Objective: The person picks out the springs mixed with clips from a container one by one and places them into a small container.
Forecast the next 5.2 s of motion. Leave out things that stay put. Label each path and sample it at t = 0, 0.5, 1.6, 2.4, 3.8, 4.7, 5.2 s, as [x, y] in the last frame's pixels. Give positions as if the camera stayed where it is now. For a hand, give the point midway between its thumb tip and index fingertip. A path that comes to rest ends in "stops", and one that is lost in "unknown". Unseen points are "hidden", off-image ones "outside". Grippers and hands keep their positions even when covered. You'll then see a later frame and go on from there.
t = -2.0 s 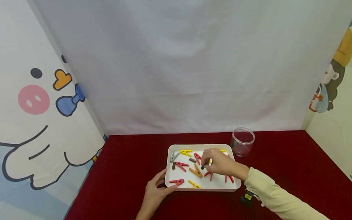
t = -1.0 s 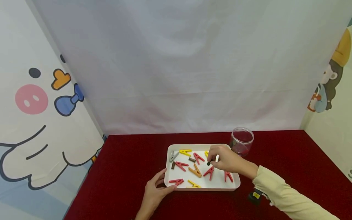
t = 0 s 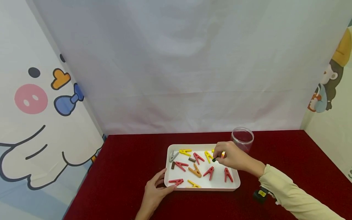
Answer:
small dark green spring: [215, 159] [218, 157] [225, 149] [231, 144] [240, 137] stops
right hand: [211, 156] [214, 154] [221, 146] [226, 140] [235, 134] stops

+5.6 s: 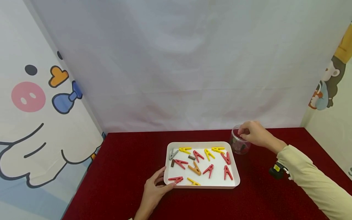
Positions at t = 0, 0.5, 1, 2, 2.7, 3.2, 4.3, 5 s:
right hand: [234, 134] [230, 136] [226, 139] [216, 144] [210, 148] [204, 149] [193, 154] [189, 155]

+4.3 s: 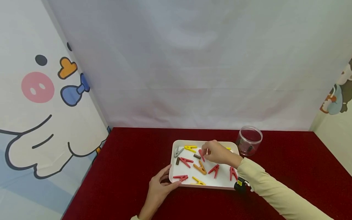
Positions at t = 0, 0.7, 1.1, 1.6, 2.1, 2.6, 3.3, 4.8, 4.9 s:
small dark brown spring: [197, 156] [197, 156] [196, 156] [196, 156] [195, 156] [195, 155] [201, 156] [213, 154] [214, 154]
right hand: [199, 153] [194, 154] [192, 155] [192, 155] [192, 156] [191, 154] [196, 155] [208, 154] [208, 154]

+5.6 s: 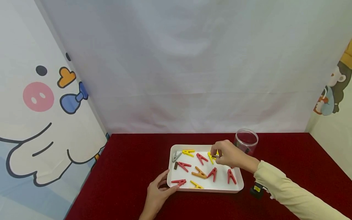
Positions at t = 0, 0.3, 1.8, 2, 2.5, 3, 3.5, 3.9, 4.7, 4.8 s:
small dark brown spring: [216, 156] [217, 156] [228, 146] [229, 145] [234, 142] [236, 139] [240, 138] stops
right hand: [209, 156] [211, 155] [222, 146] [223, 144] [228, 141] [230, 139] [232, 138] [234, 137] stops

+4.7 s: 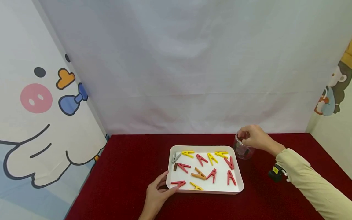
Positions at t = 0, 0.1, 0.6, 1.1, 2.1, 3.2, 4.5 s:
right hand: [235, 138] [235, 138] [235, 139] [236, 139] [234, 138] [220, 144] [197, 157]

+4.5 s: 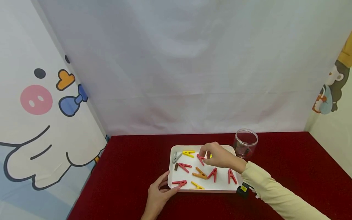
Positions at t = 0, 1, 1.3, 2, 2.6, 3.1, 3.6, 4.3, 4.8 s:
small dark brown spring: [177, 166] [177, 166] [177, 166] [177, 166] [176, 166] [174, 167] [173, 169] [181, 164] [187, 164]
right hand: [198, 157] [187, 160] [183, 161] [174, 164] [174, 164] [175, 163] [174, 166] [178, 163] [183, 162]

